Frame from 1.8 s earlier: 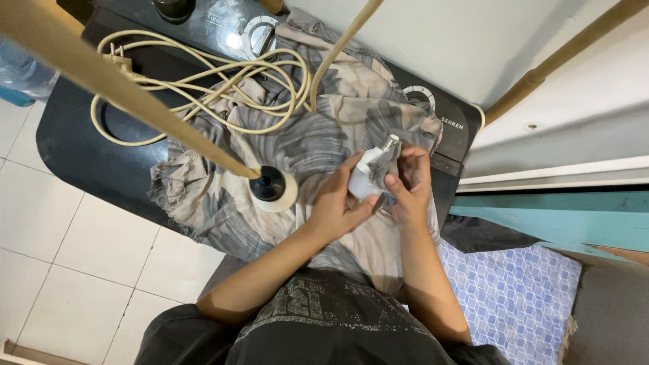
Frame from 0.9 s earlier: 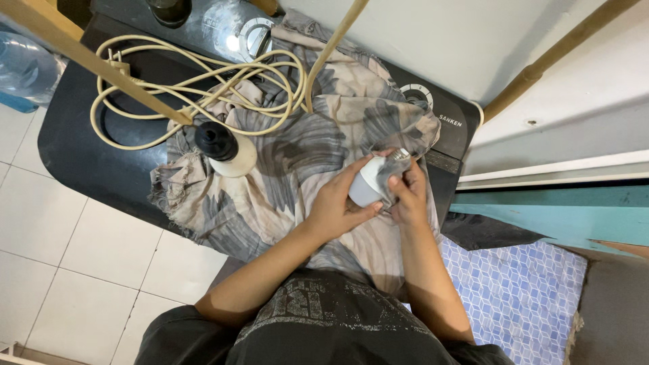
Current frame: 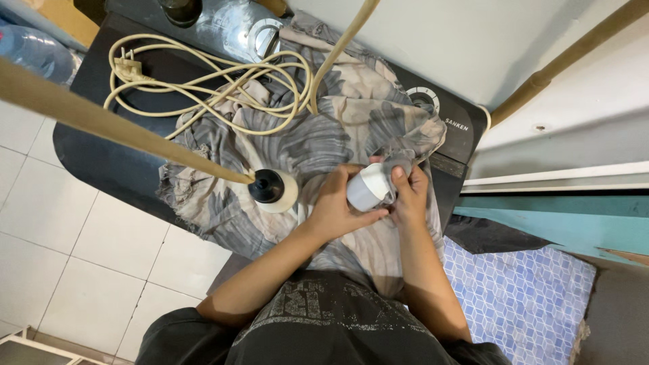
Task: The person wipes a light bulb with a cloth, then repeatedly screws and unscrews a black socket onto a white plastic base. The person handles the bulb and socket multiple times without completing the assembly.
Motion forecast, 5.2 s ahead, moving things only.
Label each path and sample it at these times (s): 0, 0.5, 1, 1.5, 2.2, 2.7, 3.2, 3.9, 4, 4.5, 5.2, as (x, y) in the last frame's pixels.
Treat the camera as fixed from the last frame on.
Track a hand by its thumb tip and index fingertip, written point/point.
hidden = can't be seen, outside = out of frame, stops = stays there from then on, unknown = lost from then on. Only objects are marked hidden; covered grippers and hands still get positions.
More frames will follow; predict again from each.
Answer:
white cylindrical LED bulb: (373, 186) (369, 175) (368, 180) (366, 180) (368, 176) (366, 181) (365, 182) (364, 183) (362, 181) (362, 183) (360, 178)
left hand: (383, 214)/(360, 170) (378, 196)/(354, 160) (377, 202)/(359, 165) (374, 202)/(359, 165) (363, 191)/(355, 158) (373, 209)/(360, 160) (375, 206)/(363, 160) (368, 201)/(361, 162) (362, 198)/(358, 162) (366, 199)/(359, 162) (369, 203)/(358, 157)
right hand: (398, 170)/(387, 162) (427, 176)/(412, 150) (385, 180)/(383, 151) (380, 187)/(380, 158) (424, 170)/(402, 137) (374, 186)/(374, 151) (385, 178)/(374, 158) (385, 189)/(372, 159) (376, 197)/(370, 159) (391, 174)/(375, 162) (377, 183)/(376, 153)

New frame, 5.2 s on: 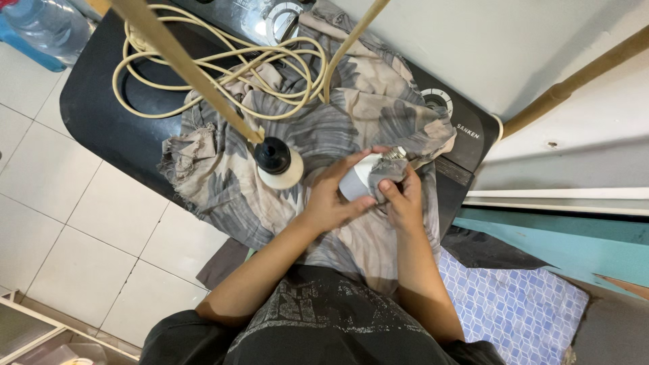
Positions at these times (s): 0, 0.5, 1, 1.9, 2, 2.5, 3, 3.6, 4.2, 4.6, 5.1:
left hand: (372, 201)/(365, 154) (376, 201)/(367, 155) (373, 195)/(368, 158) (359, 183)/(367, 155) (360, 184)/(368, 154) (356, 181)/(369, 156) (345, 170)/(372, 157) (364, 195)/(365, 147) (374, 196)/(350, 160) (373, 198)/(362, 163) (373, 198)/(362, 167)
right hand: (383, 182)/(385, 152) (378, 183)/(383, 156) (400, 165)/(388, 155) (373, 190)/(378, 159) (374, 187)/(379, 158) (400, 171)/(391, 159) (382, 191)/(394, 150) (401, 164)/(396, 155) (393, 197)/(392, 185) (384, 176)/(391, 153) (384, 175)/(389, 147)

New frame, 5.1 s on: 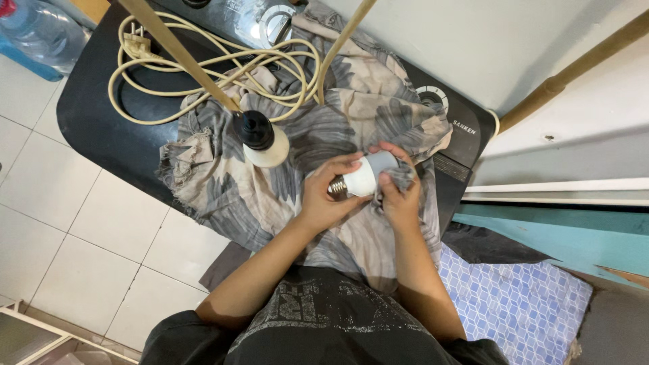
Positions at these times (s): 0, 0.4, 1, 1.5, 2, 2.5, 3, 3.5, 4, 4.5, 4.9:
left hand: (369, 197)/(357, 166) (366, 195)/(352, 152) (370, 194)/(358, 160) (370, 200)/(366, 170) (372, 198)/(367, 179) (368, 193)/(356, 153) (366, 195)/(360, 156) (370, 198)/(358, 154) (373, 200)/(358, 156) (367, 188)/(347, 149) (370, 198)/(359, 156)
right hand: (380, 173)/(384, 145) (387, 182)/(402, 158) (378, 184)/(399, 137) (385, 174)/(389, 146) (422, 162)/(390, 145) (416, 165)/(436, 160) (377, 187)/(390, 154) (380, 181)/(380, 163) (375, 182)/(378, 163) (376, 181)/(385, 159) (381, 180)/(385, 157)

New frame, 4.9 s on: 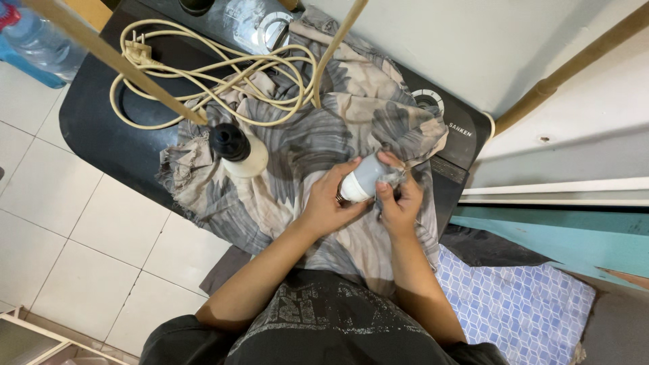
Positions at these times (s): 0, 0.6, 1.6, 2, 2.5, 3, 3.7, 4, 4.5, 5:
white cylindrical LED bulb: (363, 179) (365, 181) (370, 185) (366, 175) (372, 186) (370, 175) (359, 165) (366, 170) (368, 165) (382, 184)
left hand: (369, 200)/(357, 159) (371, 200)/(361, 163) (371, 207)/(361, 172) (376, 200)/(348, 162) (374, 209)/(366, 180) (359, 191)/(358, 166) (363, 189)/(344, 151) (368, 196)/(351, 153) (368, 191)/(354, 151) (371, 201)/(365, 174)
right hand: (379, 183)/(384, 159) (377, 178)/(380, 154) (400, 202)/(385, 150) (394, 178)/(397, 150) (387, 193)/(388, 151) (407, 171)/(409, 160) (378, 186)/(387, 175) (387, 178)/(385, 186) (387, 179)/(381, 175) (395, 197)/(393, 163)

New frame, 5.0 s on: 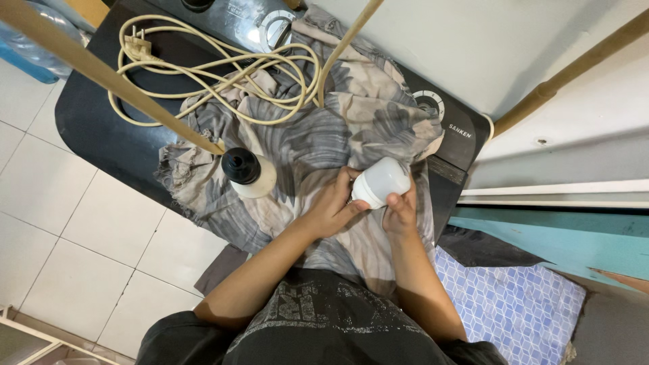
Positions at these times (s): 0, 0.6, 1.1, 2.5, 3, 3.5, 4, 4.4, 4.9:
white cylindrical LED bulb: (379, 184) (378, 191) (369, 171) (358, 167) (361, 170) (367, 171) (370, 180) (365, 171) (369, 173)
left hand: (369, 201)/(362, 174) (359, 197)/(360, 189) (369, 200)/(351, 170) (366, 192)/(341, 155) (367, 195)/(345, 157) (370, 200)/(351, 156) (367, 204)/(360, 159) (370, 198)/(350, 155) (370, 197)/(356, 147)
right hand: (392, 197)/(390, 162) (383, 202)/(391, 165) (389, 184)/(386, 156) (384, 179)/(380, 189) (379, 179)/(381, 171) (389, 178)/(382, 178) (388, 184)/(396, 154) (385, 174)/(391, 164) (378, 184)/(398, 152)

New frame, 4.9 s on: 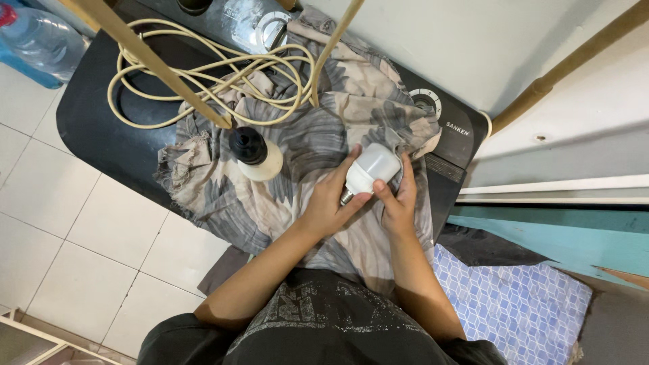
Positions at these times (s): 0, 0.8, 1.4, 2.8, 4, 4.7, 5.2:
white cylindrical LED bulb: (369, 172) (356, 164) (358, 164) (365, 169) (354, 161) stops
black lamp socket on a cord: (247, 145) (247, 145) (247, 145) (247, 145) (229, 149) (217, 188) (216, 171)
round off-white bulb: (262, 161) (262, 161) (262, 161) (262, 161) (227, 208) (260, 222) (266, 203)
left hand: (370, 195)/(356, 146) (362, 187)/(337, 143) (367, 187)/(343, 144) (336, 225)/(333, 198) (250, 168)/(274, 150) (257, 228)/(266, 213) (270, 180)/(273, 196)
right hand: (379, 183)/(399, 151) (366, 187)/(369, 172) (420, 168)/(416, 165) (366, 198)/(366, 182) (316, 213)/(292, 166) (348, 191)/(308, 230) (350, 186)/(323, 219)

